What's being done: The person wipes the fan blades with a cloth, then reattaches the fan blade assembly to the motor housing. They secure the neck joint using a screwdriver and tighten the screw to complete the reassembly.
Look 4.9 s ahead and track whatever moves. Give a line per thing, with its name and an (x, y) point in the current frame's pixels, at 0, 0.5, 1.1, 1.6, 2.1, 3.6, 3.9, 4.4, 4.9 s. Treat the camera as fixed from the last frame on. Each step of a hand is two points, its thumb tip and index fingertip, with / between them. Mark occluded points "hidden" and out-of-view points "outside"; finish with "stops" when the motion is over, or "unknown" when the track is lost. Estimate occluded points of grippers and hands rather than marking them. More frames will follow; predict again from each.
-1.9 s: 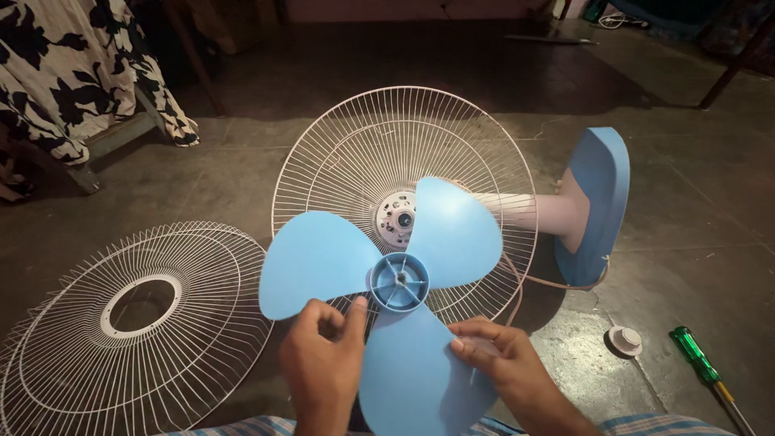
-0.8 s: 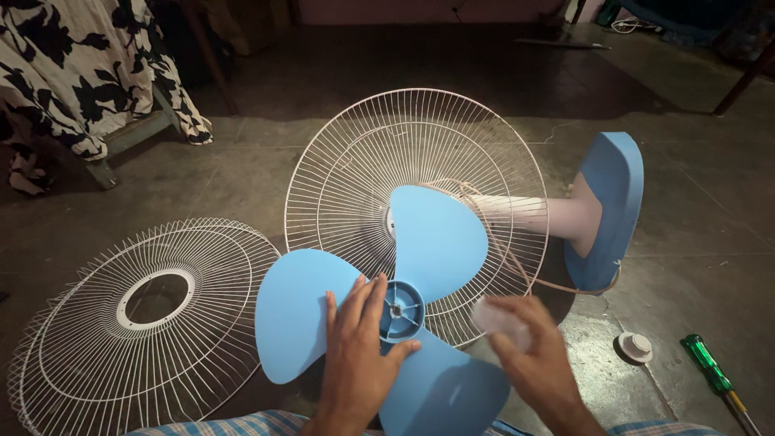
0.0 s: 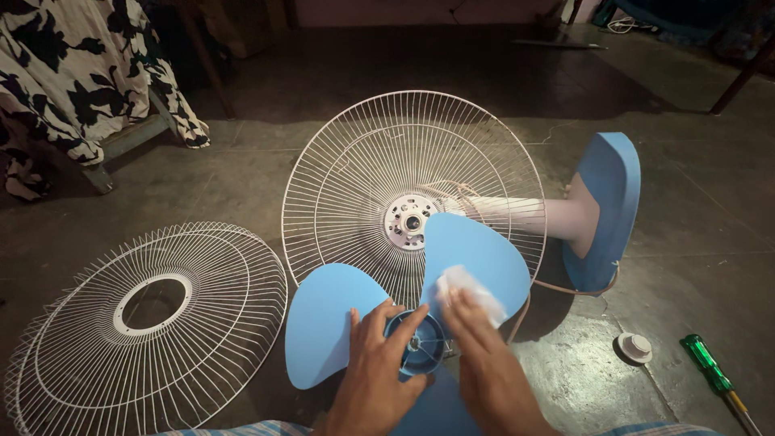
blue three-blade fan propeller: (413, 343) (418, 341) (431, 350) (449, 358) (424, 324) (395, 316) (398, 317) (411, 320) (410, 319)
white wiping cloth: (470, 297) (527, 282) (527, 275) (482, 281) (492, 283) (519, 286) (518, 283) (509, 265) (520, 261)
left hand: (428, 382)/(426, 300) (433, 384)/(433, 304) (441, 396)/(436, 309) (451, 403)/(452, 330) (440, 365)/(425, 291) (421, 339)/(393, 278) (410, 354)/(412, 284) (425, 356)/(421, 288) (424, 353)/(418, 287)
right hand: (466, 348)/(445, 303) (522, 311)/(519, 272) (506, 306)/(498, 267) (482, 335)/(456, 288) (510, 303)/(500, 280) (510, 304)/(512, 272) (508, 300)/(510, 269) (459, 321)/(488, 269) (474, 309)/(499, 258)

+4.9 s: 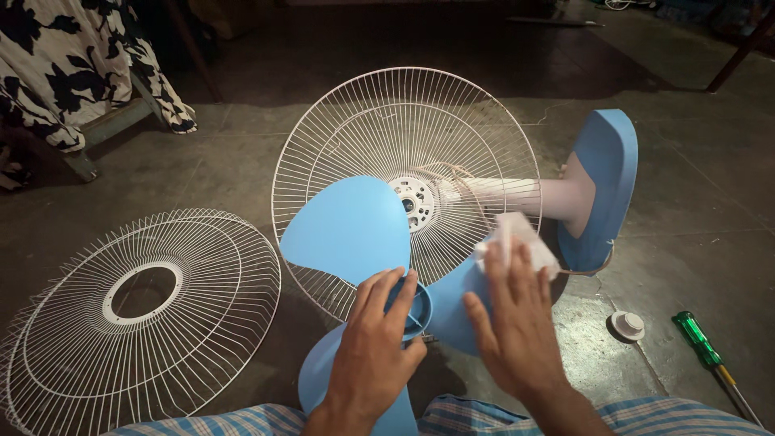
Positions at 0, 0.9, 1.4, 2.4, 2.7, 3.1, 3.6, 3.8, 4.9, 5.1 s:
blue three-blade fan propeller: (403, 308) (382, 296) (360, 288) (375, 305) (384, 309) (391, 311) (383, 305) (387, 308) (368, 298) (355, 295)
white wiping cloth: (517, 246) (474, 262) (509, 254) (523, 331) (535, 273) (478, 270) (516, 244) (486, 261) (492, 264) (526, 285)
left hand: (418, 341)/(411, 275) (405, 313)/(373, 260) (389, 297)/(341, 259) (375, 346)/(396, 260) (390, 347)/(391, 276) (404, 342)/(393, 275) (400, 331)/(384, 267) (407, 335)/(389, 268) (395, 319)/(359, 263) (381, 316)/(344, 259)
right hand: (469, 295)/(495, 243) (431, 333)/(448, 272) (470, 298)/(499, 254) (494, 293)/(476, 296) (527, 281)/(538, 260) (438, 328)/(455, 270) (462, 299)/(499, 243) (430, 327)/(465, 264) (496, 309)/(478, 267) (535, 291)/(531, 262)

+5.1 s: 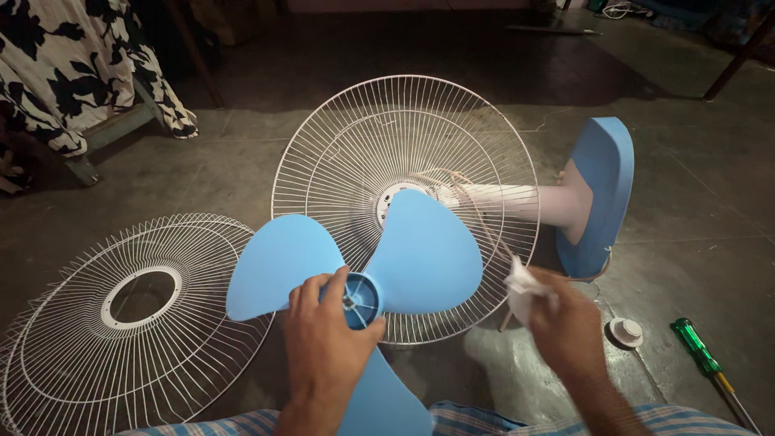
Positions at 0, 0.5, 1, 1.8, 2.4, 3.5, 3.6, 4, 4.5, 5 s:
blue three-blade fan propeller: (354, 300) (352, 296) (307, 273) (228, 261) (126, 266) (99, 303) stops
round white blade cap: (626, 332) (626, 332) (626, 332) (626, 332) (626, 332) (626, 332) (626, 332) (626, 332) (626, 332) (652, 347)
left hand: (379, 321)/(342, 264) (380, 318)/(341, 260) (347, 285)/(286, 240) (200, 266)/(214, 250) (84, 337)/(105, 344) (139, 345)/(101, 359) (141, 344)/(98, 358) (194, 320)/(128, 315) (261, 326)/(192, 299) (271, 334)/(206, 307)
right hand: (533, 298)/(529, 268) (690, 351)/(726, 372) (568, 332)/(594, 322) (350, 323)/(327, 329) (192, 292)/(197, 274) (174, 328)/(192, 320) (202, 335)/(219, 326) (409, 353)/(415, 349) (620, 331)/(644, 311) (643, 352)/(651, 336)

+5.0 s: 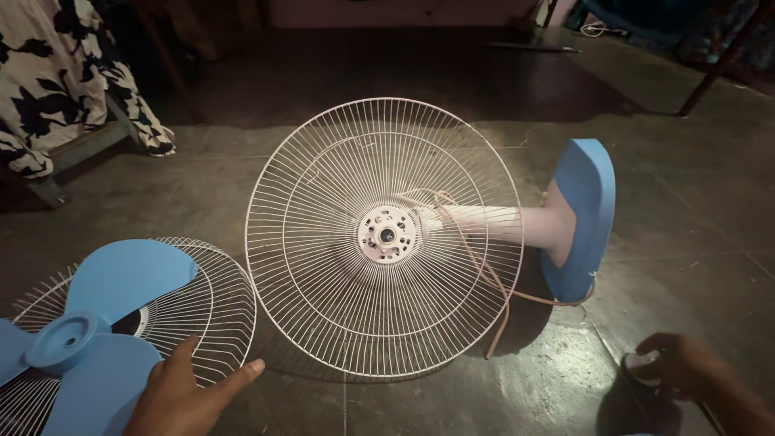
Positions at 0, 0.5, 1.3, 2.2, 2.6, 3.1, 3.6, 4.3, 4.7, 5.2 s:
table fan body with rear grille and blue base: (452, 225) (452, 225) (452, 225) (452, 225) (452, 225) (452, 225) (451, 228) (448, 235) (452, 220) (447, 171)
green-handled screwdriver: (696, 387) (696, 387) (733, 397) (724, 387) (708, 371) (690, 352) stops
round white blade cap: (642, 366) (652, 373) (652, 373) (652, 373) (652, 373) (675, 379) (657, 363) stops
left hand: (258, 368)/(188, 341) (262, 368)/(191, 343) (258, 371)/(192, 343) (264, 365)/(196, 340) (285, 355)/(219, 318) (282, 293)/(240, 273) (284, 308)/(279, 290) (275, 310)/(275, 303) (277, 298)/(277, 290) (273, 259)/(271, 291)
right hand: (632, 370)/(639, 353) (683, 386)/(688, 383) (716, 410)/(721, 407) (732, 431)/(725, 417) (634, 362)/(648, 332) (664, 386)/(658, 364) (582, 173)/(575, 171) (494, 230)/(476, 226) (487, 220)/(485, 203) (495, 166)/(502, 152)

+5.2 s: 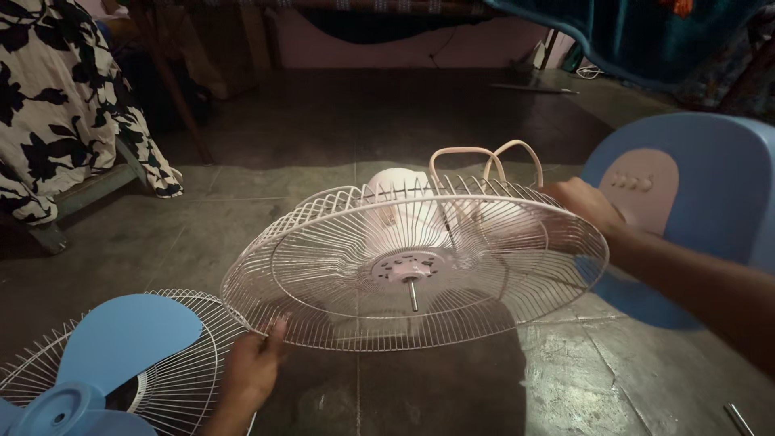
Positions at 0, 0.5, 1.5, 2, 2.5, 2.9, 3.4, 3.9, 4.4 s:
table fan body with rear grille and blue base: (472, 224) (477, 237) (478, 248) (486, 265) (478, 303) stops
left hand: (285, 322)/(281, 355) (274, 321)/(276, 339) (272, 306)/(261, 342) (268, 317)/(258, 346) (279, 364)/(271, 381) (278, 357)/(262, 365) (270, 339)/(252, 319) (269, 357)/(266, 359) (273, 356)/(269, 356)
right hand: (530, 224)/(536, 209) (529, 252)/(531, 232) (516, 264)/(528, 245) (500, 286)/(513, 257) (503, 297)/(510, 281) (534, 242)/(543, 237) (415, 339)/(420, 343) (417, 350)/(420, 355) (407, 333)/(417, 343)

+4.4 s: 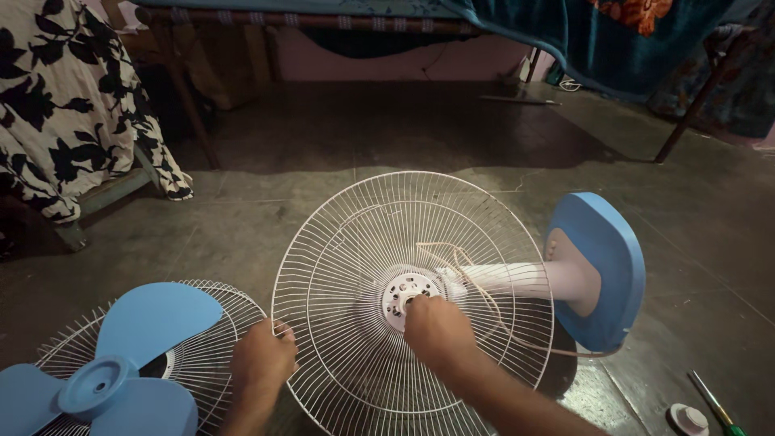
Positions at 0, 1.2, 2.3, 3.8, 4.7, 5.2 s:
table fan body with rear grille and blue base: (475, 285) (473, 292) (482, 228) (465, 312) (471, 310) (465, 307)
left hand: (292, 335)/(287, 336) (291, 344)/(296, 343) (304, 300)/(302, 290) (339, 377)/(304, 340) (355, 406)/(333, 347) (360, 398)/(328, 338)
right hand: (410, 309)/(417, 318) (506, 284)/(495, 286) (508, 232)/(504, 213) (497, 329)/(496, 291) (501, 339)/(494, 299) (494, 331)/(493, 291)

